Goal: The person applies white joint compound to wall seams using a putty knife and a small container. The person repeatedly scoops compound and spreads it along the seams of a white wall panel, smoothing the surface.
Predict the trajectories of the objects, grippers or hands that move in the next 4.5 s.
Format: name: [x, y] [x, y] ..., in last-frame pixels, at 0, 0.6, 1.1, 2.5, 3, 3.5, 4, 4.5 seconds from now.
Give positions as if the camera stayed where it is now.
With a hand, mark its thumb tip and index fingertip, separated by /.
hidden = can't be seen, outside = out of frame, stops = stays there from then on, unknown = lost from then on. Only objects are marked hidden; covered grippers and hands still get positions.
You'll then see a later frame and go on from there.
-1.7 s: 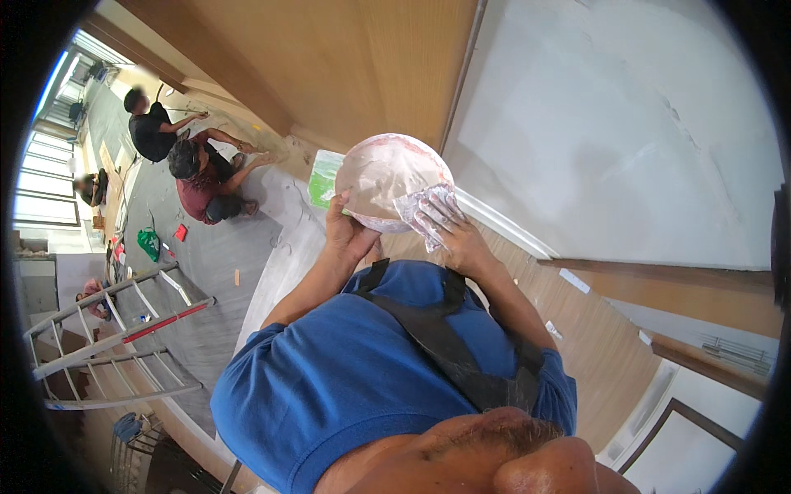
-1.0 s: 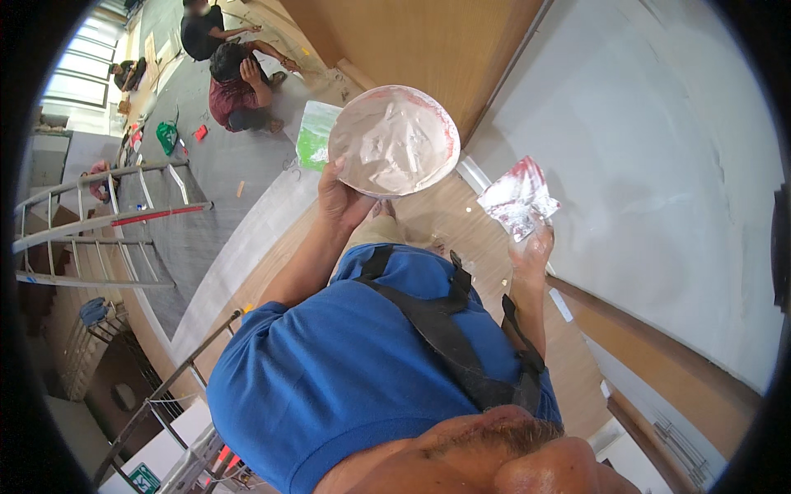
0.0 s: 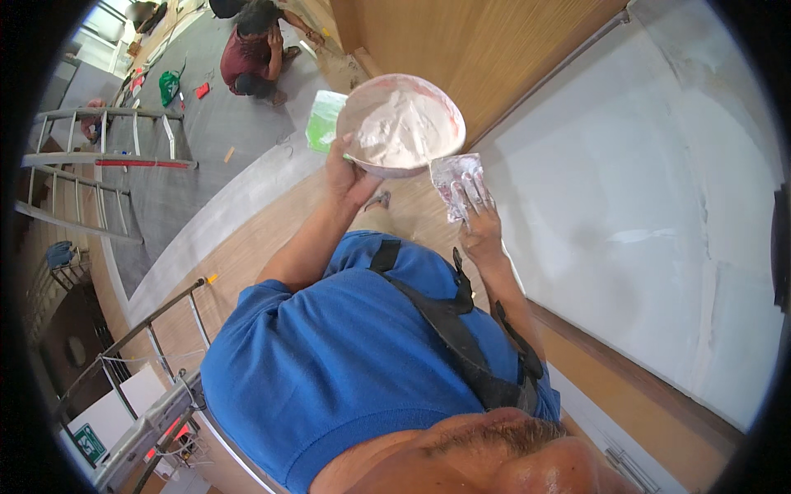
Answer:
compound-smeared putty knife: [457, 184] [516, 175] [521, 176] [452, 145] [479, 140] [517, 131] [586, 53] [603, 53]
green plastic scraper: [325, 121] [319, 119] [326, 120] [344, 105] [347, 95] [344, 89] [331, 100] [329, 101]
left hand: [347, 133]/[370, 114] [346, 146]/[367, 123] [351, 142]/[370, 124] [375, 142]/[387, 122] [357, 141]/[390, 122] [347, 133]/[386, 110] [341, 136]/[371, 109] [343, 134]/[369, 110]
right hand: [470, 215]/[459, 184] [526, 195]/[530, 181] [530, 189]/[526, 180] [459, 134]/[461, 130] [472, 175]/[462, 144] [509, 156]/[512, 142] [585, 66]/[601, 71] [602, 63]/[606, 74]

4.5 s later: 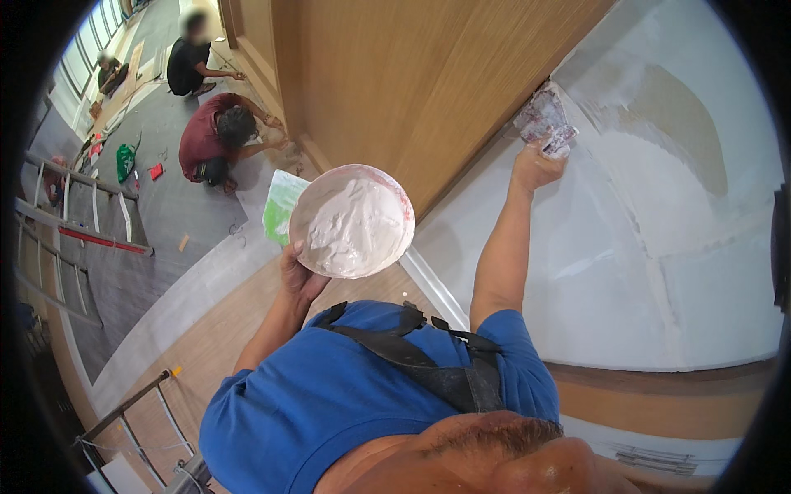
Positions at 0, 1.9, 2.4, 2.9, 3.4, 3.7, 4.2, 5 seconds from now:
compound-smeared putty knife: [546, 120] [578, 133] [574, 122] [584, 161] [579, 118] [582, 114] [578, 121] [588, 129]
left hand: [300, 244]/[323, 214] [297, 248]/[313, 217] stops
right hand: [546, 132]/[550, 141] [576, 148]/[574, 154] [575, 133]/[578, 145] [580, 166]/[579, 173] [572, 123]/[572, 140] [576, 126]/[579, 137] [580, 131]/[580, 142] [585, 134]/[587, 148]

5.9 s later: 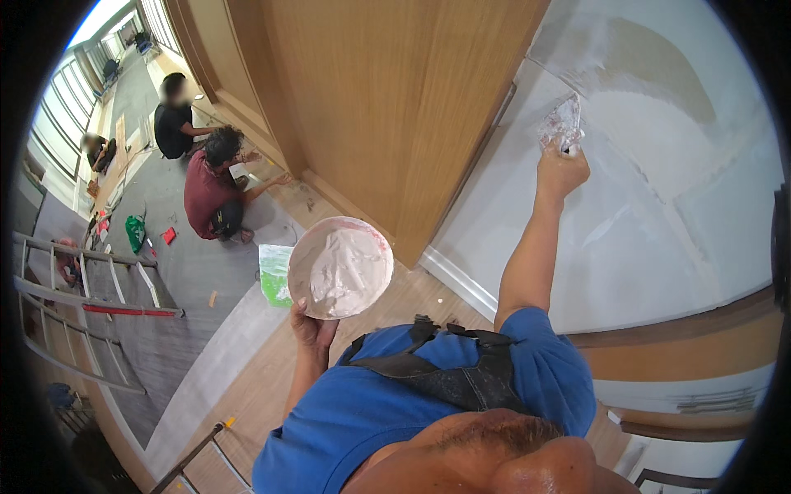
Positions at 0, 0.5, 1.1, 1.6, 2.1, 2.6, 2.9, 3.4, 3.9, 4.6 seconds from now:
round tub of white joint compound: [341, 268] [345, 266] [346, 268] [345, 265] [353, 268] [353, 269] [353, 268] [354, 270] stops
compound-smeared putty knife: [564, 125] [567, 120] [526, 79] [619, 183] [415, 257] [372, 277] [376, 273] [374, 276] stops
green plastic scraper: [276, 275] [278, 266] [280, 264] [279, 263] [291, 253] [291, 253] [291, 253] [292, 249] stops
left hand: [304, 300]/[312, 267] [302, 293]/[316, 261] [303, 293]/[317, 262] [300, 293]/[318, 263] [314, 289]/[333, 261] [317, 292]/[334, 262] [318, 291]/[335, 261] [316, 293]/[337, 264] [316, 291]/[336, 267] [320, 289]/[341, 260]
right hand: [553, 129]/[556, 137] [563, 127]/[569, 138] [517, 90]/[525, 104] [610, 184]/[611, 205] [436, 263]/[424, 251] [394, 278]/[381, 272] [399, 278]/[385, 269] [398, 282]/[382, 272] [395, 287]/[376, 280] [401, 285]/[379, 276]

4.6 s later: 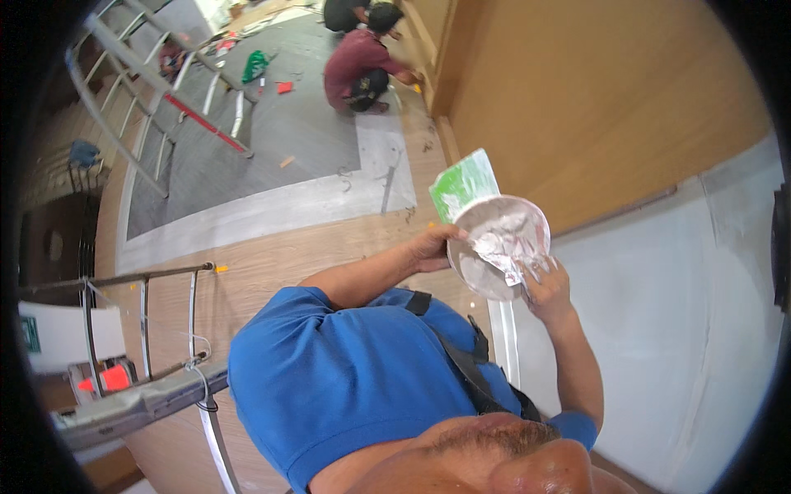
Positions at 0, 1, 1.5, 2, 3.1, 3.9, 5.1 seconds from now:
round tub of white joint compound: [498, 247] [493, 244] [495, 238] [497, 239] [494, 235] [490, 230] [487, 229]
compound-smeared putty knife: [507, 254] [504, 238] [487, 245] [515, 247] [663, 236] [665, 249] [672, 249]
green plastic scraper: [463, 185] [460, 184] [458, 181] [456, 186] [447, 192] [440, 190] [436, 190]
left hand: [466, 235]/[486, 224] [463, 235]/[481, 224] [461, 231]/[482, 221] [463, 229]/[482, 221] [454, 226]/[474, 218] [451, 226]/[467, 213] [448, 227]/[463, 214]
right hand: [524, 280]/[518, 261] [512, 262]/[507, 237] [496, 266]/[499, 242] [513, 274]/[521, 246] [663, 246]/[661, 250] [668, 257]/[666, 263] [669, 265]/[667, 268]

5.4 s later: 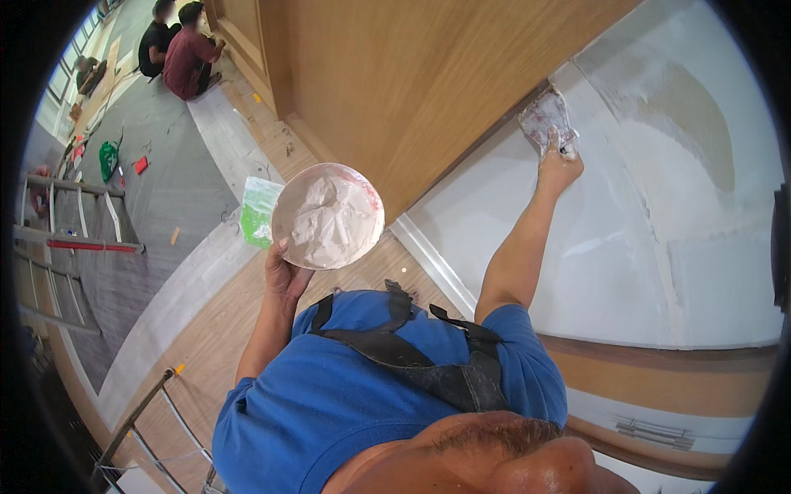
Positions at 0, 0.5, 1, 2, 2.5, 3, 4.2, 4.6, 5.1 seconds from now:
compound-smeared putty knife: [548, 120] [542, 117] [566, 166] [588, 94] [549, 112] [548, 105] [596, 100] [557, 112] [553, 108]
right hand: [552, 131]/[553, 139] [547, 121]/[549, 129] [569, 170]/[570, 175] [583, 108]/[591, 115] [557, 118]/[557, 121] [550, 113]/[555, 125] [591, 113]/[596, 120] [564, 118]/[563, 120] [560, 113]/[560, 119]

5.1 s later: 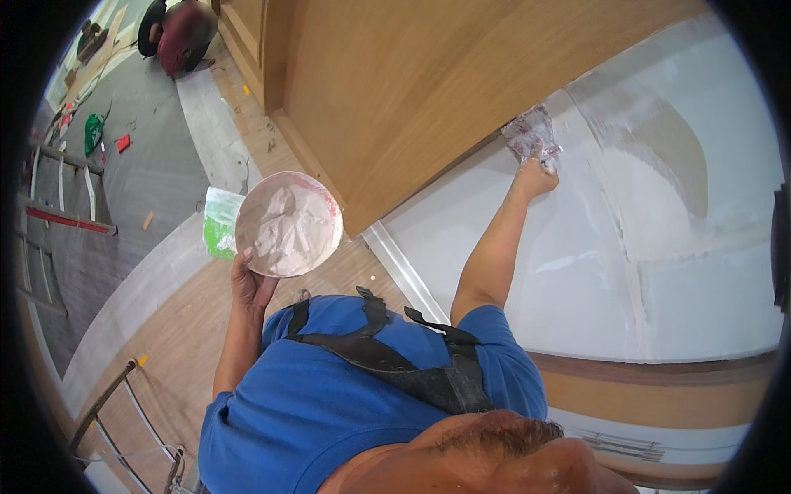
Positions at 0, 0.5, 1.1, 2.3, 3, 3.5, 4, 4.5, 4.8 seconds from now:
round tub of white joint compound: [288, 225] [289, 224] [290, 224] [291, 228] [300, 230] [303, 237] [303, 242] [304, 244] [301, 238]
compound-smeared putty knife: [531, 137] [531, 166] [536, 137] [563, 190] [448, 229] [336, 259] [326, 257] [321, 251] [317, 240]
green plastic scraper: [222, 222] [222, 222] [223, 222] [223, 223] [227, 203] [238, 194] [240, 188] [241, 185] [235, 191]
left hand: [249, 250]/[260, 221] [250, 250]/[261, 221] [250, 250]/[263, 222] [247, 254]/[265, 225] [247, 250]/[276, 219] [249, 251]/[281, 219] [251, 249]/[284, 226] [253, 250]/[286, 224] [256, 252]/[286, 219]
right hand: [538, 142]/[537, 148] [532, 171]/[535, 178] [537, 142]/[546, 152] [568, 195]/[562, 198] [452, 245]/[457, 232] [363, 282]/[345, 263] [351, 274]/[337, 259] [345, 263]/[330, 244] [347, 261]/[334, 241]

